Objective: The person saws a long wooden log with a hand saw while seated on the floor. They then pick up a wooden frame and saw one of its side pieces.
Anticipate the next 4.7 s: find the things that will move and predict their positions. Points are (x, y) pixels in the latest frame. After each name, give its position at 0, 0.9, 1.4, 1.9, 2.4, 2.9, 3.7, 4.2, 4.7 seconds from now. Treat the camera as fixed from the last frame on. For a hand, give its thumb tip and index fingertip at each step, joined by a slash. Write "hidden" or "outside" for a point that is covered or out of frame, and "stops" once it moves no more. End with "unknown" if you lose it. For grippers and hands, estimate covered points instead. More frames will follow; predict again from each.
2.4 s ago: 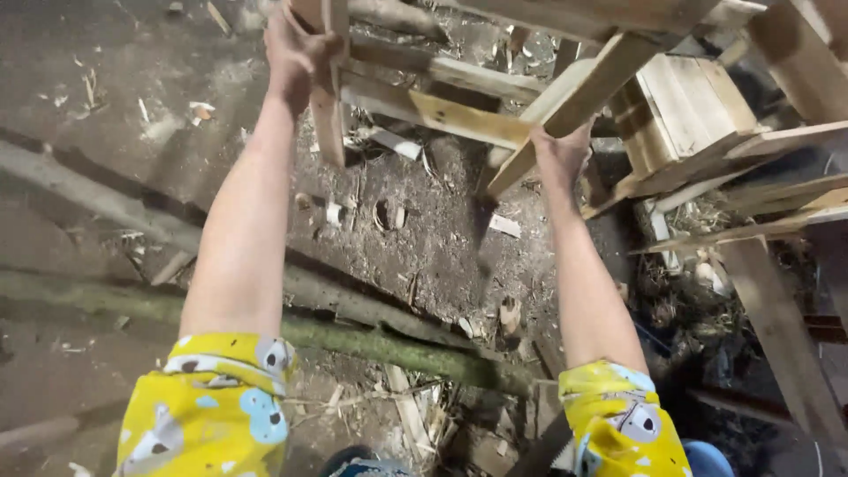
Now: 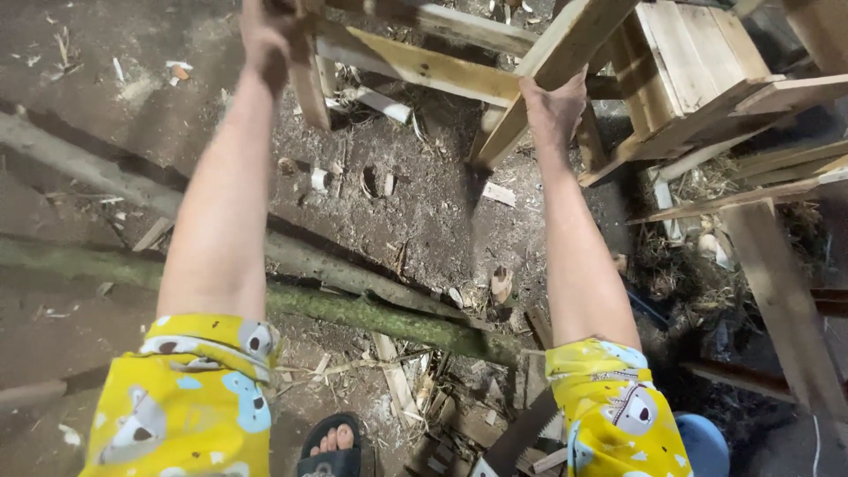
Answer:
wooden frame with crossbar: (424, 56) (442, 48) (429, 48) (436, 63) (424, 139) (429, 154) (430, 263) (402, 273) (398, 279)
left hand: (317, 23)/outside outside unknown
right hand: (525, 81)/(557, 50) (532, 72)/(566, 44) (531, 77)/(572, 54) (527, 94)/(568, 66) (512, 173)/(548, 153) (503, 174)/(558, 161) (548, 179)/(582, 126) (423, 184)/(429, 148) (490, 248)/(494, 227)

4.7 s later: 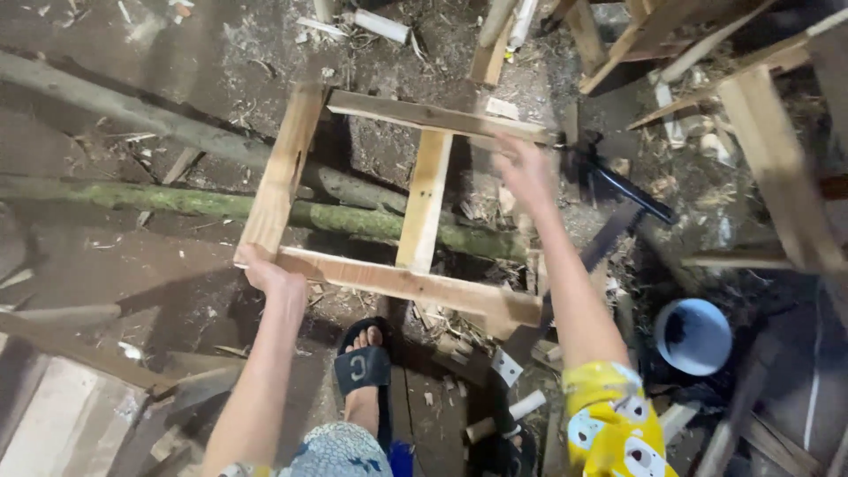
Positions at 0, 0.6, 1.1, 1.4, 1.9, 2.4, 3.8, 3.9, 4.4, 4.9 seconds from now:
wooden frame with crossbar: (404, 199) (401, 189) (400, 192) (399, 174) (425, 169) (409, 190) (453, 161) (470, 156) (531, 157) (410, 186)
left hand: (241, 243)/(250, 255) (249, 244)/(252, 253) (246, 233)/(259, 233) (237, 174)/(232, 170) (249, 206)/(255, 200) (261, 246)/(278, 247) (370, 299)/(337, 242) (413, 303)/(385, 243) (568, 319)/(557, 244) (257, 260)/(242, 234)
right hand: (493, 161)/(496, 139) (524, 276)/(522, 267) (524, 270)/(523, 271) (510, 279)/(512, 277) (537, 280)/(537, 278) (561, 312)/(556, 314) (554, 291)/(552, 283) (554, 291)/(552, 285) (561, 293)/(549, 298) (534, 292)/(544, 282)

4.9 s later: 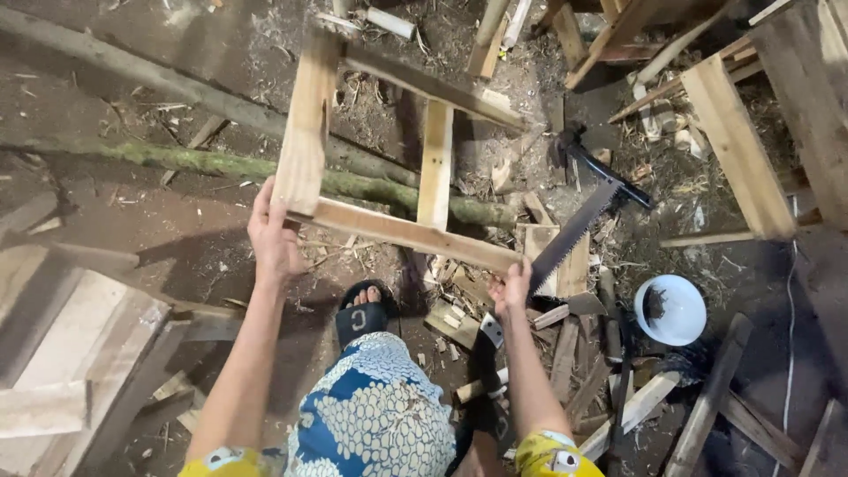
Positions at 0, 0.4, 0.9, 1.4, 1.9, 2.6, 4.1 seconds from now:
wooden frame with crossbar: (411, 159) (415, 168) (420, 175) (424, 176) (435, 194) (424, 181) (431, 150)
hand saw with black handle: (546, 262) (546, 262) (546, 273) (547, 274) (548, 269) (557, 266) (564, 265)
left hand: (283, 194)/(271, 173) (284, 203)/(271, 193) (279, 208)/(269, 198) (276, 228)/(271, 228) (314, 145)/(313, 120) (282, 200)/(279, 195) (477, 234)/(478, 208)
right hand: (520, 260)/(528, 254) (543, 256)/(556, 247) (507, 326)/(514, 334) (479, 351)/(507, 351) (490, 345)/(517, 345) (550, 254)/(554, 244) (522, 330)/(542, 323)

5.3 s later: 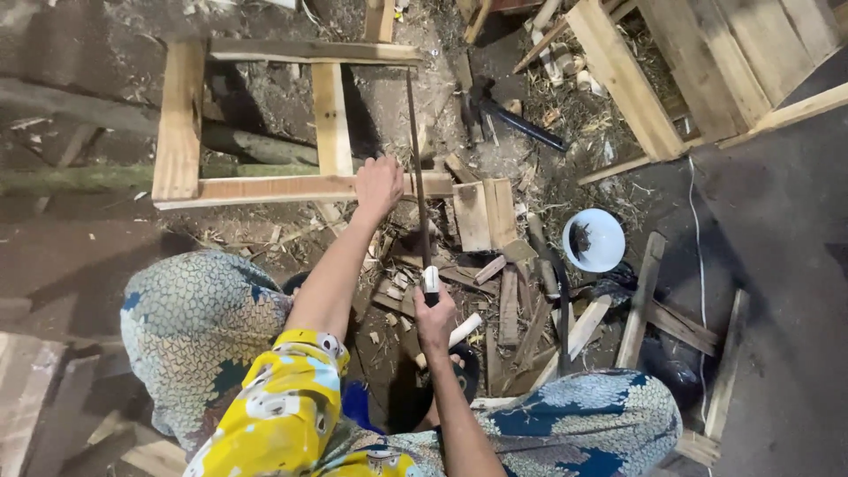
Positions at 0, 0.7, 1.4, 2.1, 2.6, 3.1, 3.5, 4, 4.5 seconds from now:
wooden frame with crossbar: (311, 119) (308, 120) (306, 118) (305, 127) (298, 132) (310, 125) (306, 117) stops
hand saw with black handle: (421, 201) (415, 201) (411, 200) (416, 206) (417, 206) (418, 203) (412, 185) (412, 166) (411, 170)
left hand: (399, 170)/(390, 173) (403, 169)/(392, 177) (400, 170)/(391, 182) (371, 201)/(364, 174) (346, 192)/(346, 182) (397, 176)/(383, 174) (400, 169)/(396, 181) stops
right hand: (415, 290)/(425, 286) (413, 287)/(425, 273) (402, 284)/(418, 257) (405, 284)/(420, 268) (410, 284)/(428, 267) (411, 281)/(427, 263) (408, 267)/(418, 251) (411, 243)/(419, 236) (407, 251)/(417, 244)

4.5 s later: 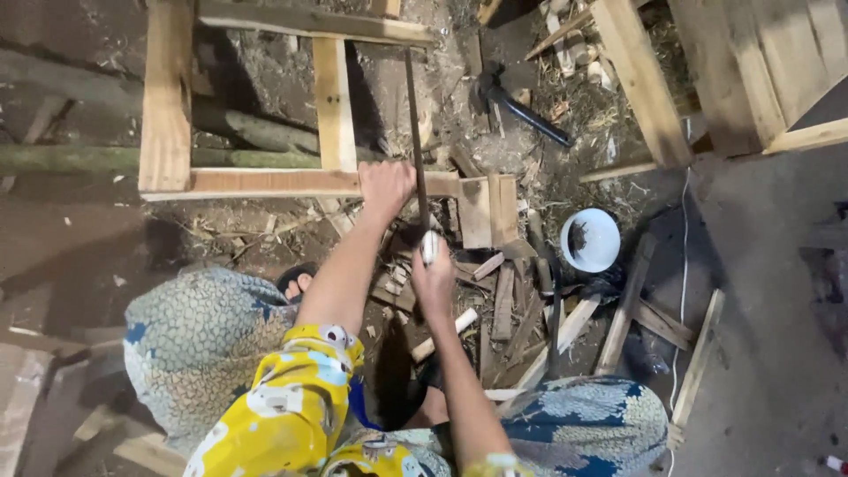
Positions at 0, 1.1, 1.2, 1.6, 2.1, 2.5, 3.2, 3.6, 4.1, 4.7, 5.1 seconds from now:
hand saw with black handle: (420, 172) (420, 190) (420, 189) (425, 192) (422, 192) (419, 193) (418, 184) (420, 179) (415, 198) (423, 232) (422, 228)
right hand: (412, 257)/(422, 249) (415, 266)/(422, 272) (415, 268)/(422, 274) (419, 274)/(429, 265) (419, 274)/(429, 244) (412, 278)/(425, 243) (417, 264)/(428, 228) (414, 256)/(426, 222) (412, 282)/(424, 247) (422, 321)/(430, 288) (421, 311)/(427, 288)

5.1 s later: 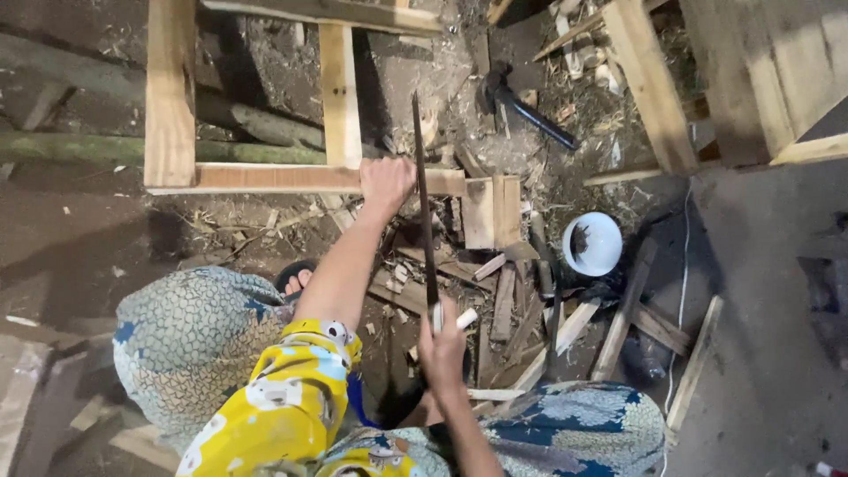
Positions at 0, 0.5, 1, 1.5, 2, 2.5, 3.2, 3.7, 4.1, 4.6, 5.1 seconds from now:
wooden frame with crossbar: (315, 95) (312, 91) (312, 72) (316, 99) (313, 88) (310, 94) (314, 93) (311, 89) (318, 94) (311, 95) (310, 95)
hand saw with black handle: (427, 225) (424, 190) (420, 151) (419, 161) (417, 153) (415, 189) (418, 180) (419, 188) (419, 189) (418, 193) (416, 175)
right hand: (422, 310)/(429, 287) (422, 267)/(433, 260) (417, 237)/(425, 235) (417, 241)/(426, 236) (414, 240)/(422, 237) (406, 272)/(416, 268) (405, 270)/(411, 274) (407, 281)/(412, 280) (408, 273)/(411, 278) (406, 280)/(413, 280) (411, 264)/(417, 265)

